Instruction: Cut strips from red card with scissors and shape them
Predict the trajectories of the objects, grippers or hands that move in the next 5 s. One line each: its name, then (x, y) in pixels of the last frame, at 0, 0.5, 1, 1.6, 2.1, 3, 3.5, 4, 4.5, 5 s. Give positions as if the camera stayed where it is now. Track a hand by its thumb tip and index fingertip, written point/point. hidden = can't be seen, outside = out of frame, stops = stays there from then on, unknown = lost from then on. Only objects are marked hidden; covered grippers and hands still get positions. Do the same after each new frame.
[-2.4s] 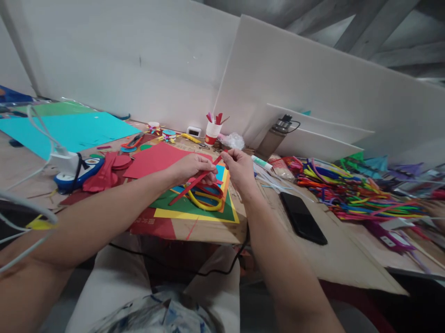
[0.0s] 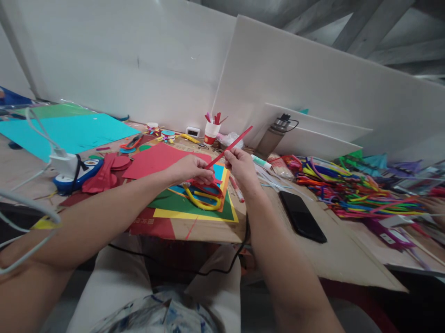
red card strip: (221, 155) (215, 158) (228, 151) (228, 152) (213, 159) (214, 168) (213, 169) (207, 177) stops
left hand: (218, 174)/(214, 176) (219, 168)/(217, 174) (218, 174)/(216, 181) (207, 162)/(205, 170) (216, 164)/(212, 173) (216, 174)/(213, 181) (210, 149)/(217, 176) (218, 167)/(216, 174) (217, 166)/(214, 173) (215, 159)/(215, 170)
right hand: (224, 151)/(227, 158) (214, 155)/(220, 162) (230, 148)/(231, 155) (232, 144)/(236, 153) (216, 152)/(220, 161) (242, 140)/(245, 151) (234, 142)/(238, 150) (223, 149)/(226, 156) (233, 143)/(235, 149) (213, 157)/(214, 158)

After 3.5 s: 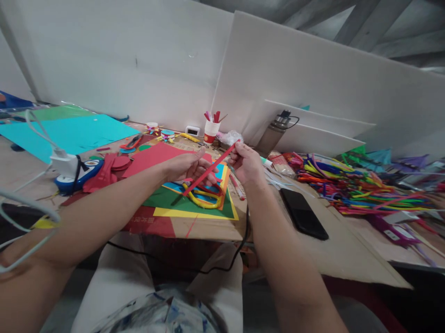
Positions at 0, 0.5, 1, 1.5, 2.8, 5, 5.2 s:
red card strip: (212, 167) (206, 175) (206, 171) (206, 172) (209, 168) (181, 124) (180, 123)
scissors with yellow and red handles: (195, 191) (195, 191) (195, 191) (195, 191) (195, 191) hidden (208, 155)
left hand: (209, 147)/(216, 175) (217, 165)/(216, 172) (216, 164)/(213, 171) (214, 157)/(214, 169) (216, 164)/(208, 169) (183, 125)/(181, 128) (181, 124)/(179, 127)
right hand: (233, 140)/(237, 148) (221, 147)/(225, 154) (232, 141)/(234, 147) (212, 155)/(213, 156) (209, 153)/(215, 161) unknown

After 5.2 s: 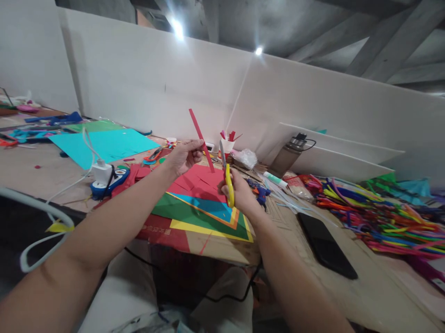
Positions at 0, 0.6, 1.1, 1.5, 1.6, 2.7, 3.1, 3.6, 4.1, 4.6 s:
red card strip: (202, 142) (208, 156) (211, 159) (210, 158) (210, 158) (213, 160) (212, 160) (211, 161) (218, 159) (216, 160)
scissors with yellow and red handles: (227, 172) (238, 170) (231, 171) (230, 170) (230, 170) (227, 171) (229, 170) (225, 171) (232, 170) (233, 170)
left hand: (204, 142)/(201, 145) (211, 157)/(211, 160) (214, 160)/(212, 163) (213, 162)/(211, 163) (212, 162)/(211, 163) (215, 166)/(211, 165) (214, 164)/(211, 163) (214, 164)/(210, 165) (224, 162)/(218, 163) (226, 166)/(216, 167)
right hand: (221, 188)/(220, 171) (225, 173)/(232, 166) (220, 175)/(225, 168) (219, 177)/(224, 167) (219, 177)/(224, 166) (216, 179)/(221, 169) (218, 177)/(224, 168) (215, 180)/(222, 168) (220, 177)/(226, 169) (222, 177)/(226, 168)

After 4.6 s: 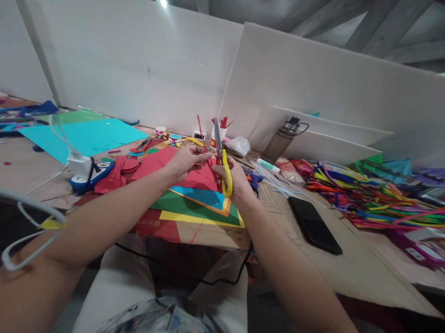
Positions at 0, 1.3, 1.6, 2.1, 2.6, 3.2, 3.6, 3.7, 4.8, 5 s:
red card strip: (205, 148) (211, 142) (208, 143) (210, 141) (191, 125) (181, 124) (184, 125) stops
scissors with yellow and red handles: (222, 157) (219, 159) (223, 159) (224, 158) (217, 162) (207, 167) stops
left hand: (215, 153)/(206, 156) (211, 148)/(204, 150) (215, 158)/(209, 154) (217, 162)/(212, 156) (201, 140)/(196, 136) (185, 130)/(182, 126) (189, 132)/(186, 129) stops

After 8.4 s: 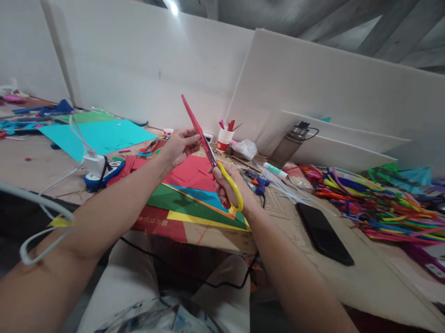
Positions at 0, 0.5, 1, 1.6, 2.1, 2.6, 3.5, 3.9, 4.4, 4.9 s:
left hand: (201, 136)/(200, 132) (202, 137)/(201, 133) (202, 138)/(202, 134) (201, 135)/(201, 134) (199, 132)/(197, 131) (201, 134)/(200, 134) (196, 129)/(195, 130) (200, 132)/(198, 133) stops

